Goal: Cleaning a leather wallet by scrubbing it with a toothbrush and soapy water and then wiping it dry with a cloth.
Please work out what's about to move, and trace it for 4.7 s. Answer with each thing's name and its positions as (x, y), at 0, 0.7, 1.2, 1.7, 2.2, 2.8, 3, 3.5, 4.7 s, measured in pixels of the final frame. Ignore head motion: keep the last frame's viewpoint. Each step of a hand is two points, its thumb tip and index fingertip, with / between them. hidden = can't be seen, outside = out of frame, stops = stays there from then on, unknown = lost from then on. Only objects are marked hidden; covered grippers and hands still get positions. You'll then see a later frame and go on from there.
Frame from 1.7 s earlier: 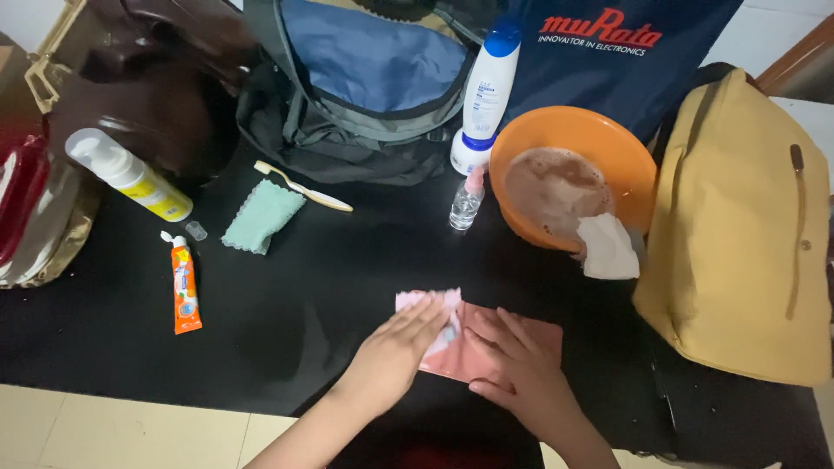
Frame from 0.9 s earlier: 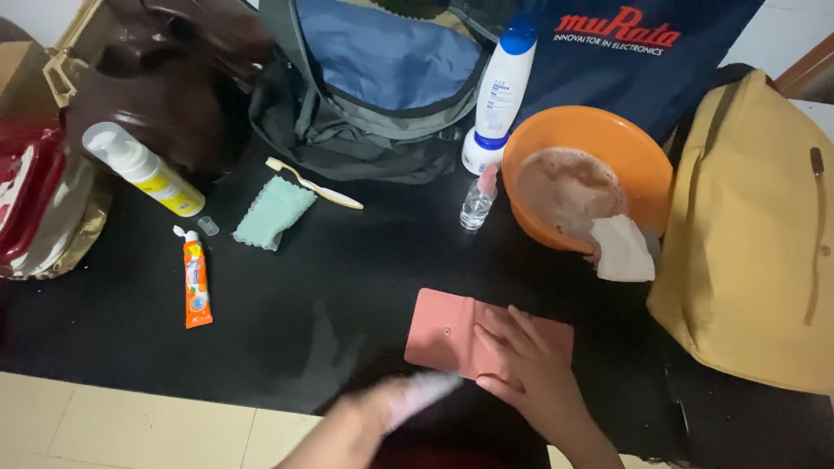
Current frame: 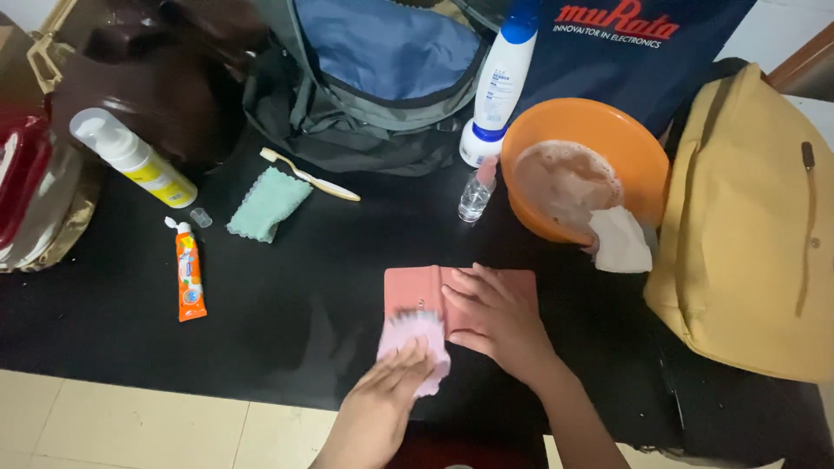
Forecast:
pink leather wallet: (460, 305) (438, 296) (438, 303) (445, 301) (438, 291) stops
light pink cloth: (414, 349) (428, 279) (425, 317) (425, 306) (424, 266) (440, 349) (501, 248) (467, 280) (487, 345)
left hand: (408, 391)/(435, 361) (429, 320)/(443, 284) (467, 369)/(439, 317) (385, 328)/(389, 287) (379, 330)/(386, 287) (432, 298)/(387, 282) (431, 301)/(390, 278) (417, 297)/(383, 283) (423, 302)/(388, 269)
right hand: (454, 337)/(443, 293) (436, 331)/(462, 249) (458, 321)/(431, 280) (392, 344)/(406, 292) (401, 281)/(408, 242) (471, 370)/(429, 344) (518, 279)/(513, 240) (466, 314)/(444, 279) (518, 372)/(479, 352)

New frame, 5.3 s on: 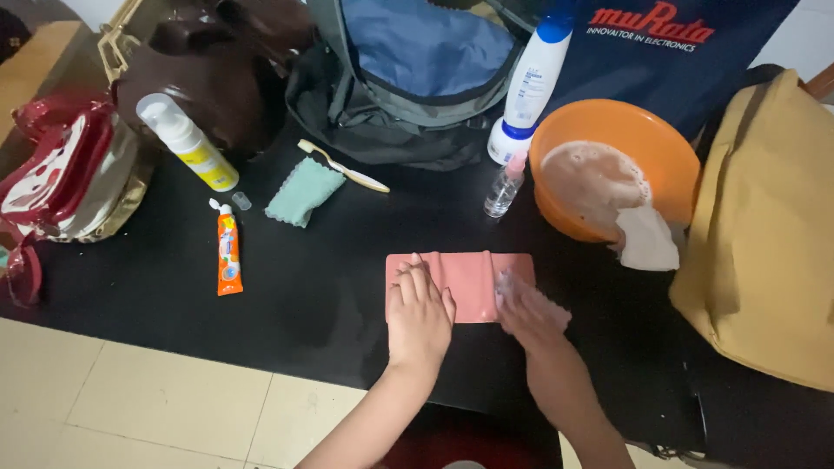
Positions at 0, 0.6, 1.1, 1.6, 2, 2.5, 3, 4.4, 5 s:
pink leather wallet: (460, 288) (460, 308) (466, 371) (263, 312) (232, 316) (274, 292) (424, 280) (419, 277) (427, 289)
light pink cloth: (529, 301) (548, 380) (595, 357) (480, 257) (478, 285) (420, 354) (491, 246) (460, 304) (450, 230)
left hand: (446, 291)/(415, 256) (493, 384)/(470, 281) (494, 413)/(507, 356) (175, 289)/(217, 253) (127, 303)/(153, 266) (201, 274)/(226, 309) (399, 280)/(392, 241) (390, 290)/(386, 256) (382, 277)/(407, 269)
right hand: (512, 338)/(498, 315) (580, 393)/(544, 380) (623, 380)/(585, 355) (439, 293)/(441, 251) (457, 337)/(443, 297) (411, 384)/(379, 366) (484, 282)/(470, 248) (439, 343)/(425, 309) (466, 265)/(453, 247)

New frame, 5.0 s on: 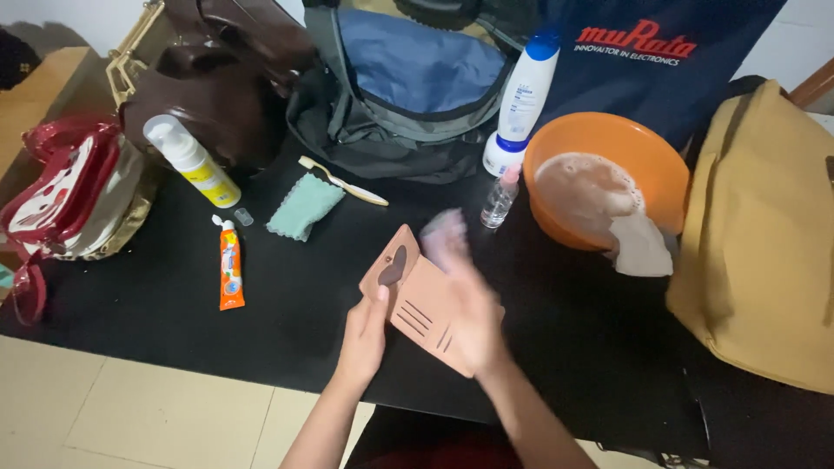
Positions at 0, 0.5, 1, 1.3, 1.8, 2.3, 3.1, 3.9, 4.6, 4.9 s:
pink leather wallet: (426, 301) (422, 290) (424, 308) (441, 315) (414, 323) (417, 326) (420, 322) (408, 313) (401, 319) (400, 322)
light pink cloth: (447, 242) (410, 320) (505, 237) (387, 256) (412, 256) (424, 277) (407, 304) (391, 307) (443, 291) (454, 312)
left hand: (381, 289)/(405, 282) (371, 278)/(409, 284) (371, 289)/(406, 282) (355, 280)/(406, 285) (341, 309)/(402, 291) (343, 298)/(404, 277) (373, 287)/(399, 266) (341, 276)/(377, 312) (349, 280)/(387, 298) (351, 287)/(384, 308)
right hand: (463, 276)/(450, 258) (417, 338)/(393, 338) (519, 264)/(516, 242) (372, 297)/(361, 279) (408, 284)/(395, 251) (434, 296)/(413, 285) (380, 325)/(376, 334) (380, 330)/(365, 343) (445, 342)/(406, 314) (450, 352)/(429, 325)

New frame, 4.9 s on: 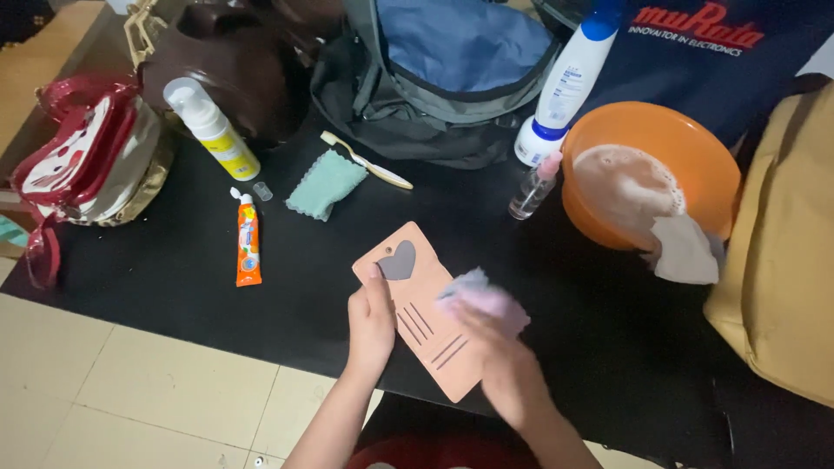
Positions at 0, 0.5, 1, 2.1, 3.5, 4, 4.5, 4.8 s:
pink leather wallet: (424, 310) (427, 293) (454, 259) (454, 284) (461, 300) (447, 283) (406, 271) (411, 274)
light pink cloth: (482, 304) (451, 348) (558, 252) (577, 315) (452, 300) (625, 314) (547, 270) (483, 261)
left hand: (376, 271)/(407, 294) (375, 259)/(390, 300) (416, 221)/(433, 228) (472, 398)/(488, 296) (409, 253)/(461, 262) (406, 232)/(431, 240) (375, 244)/(326, 218) (448, 304)/(397, 232)
right hand: (475, 345)/(454, 316) (465, 381)/(423, 376) (557, 282)/(559, 271) (612, 323)/(591, 298) (453, 346)/(421, 321) (655, 321)/(639, 310) (576, 289)/(573, 265) (484, 272)/(467, 260)

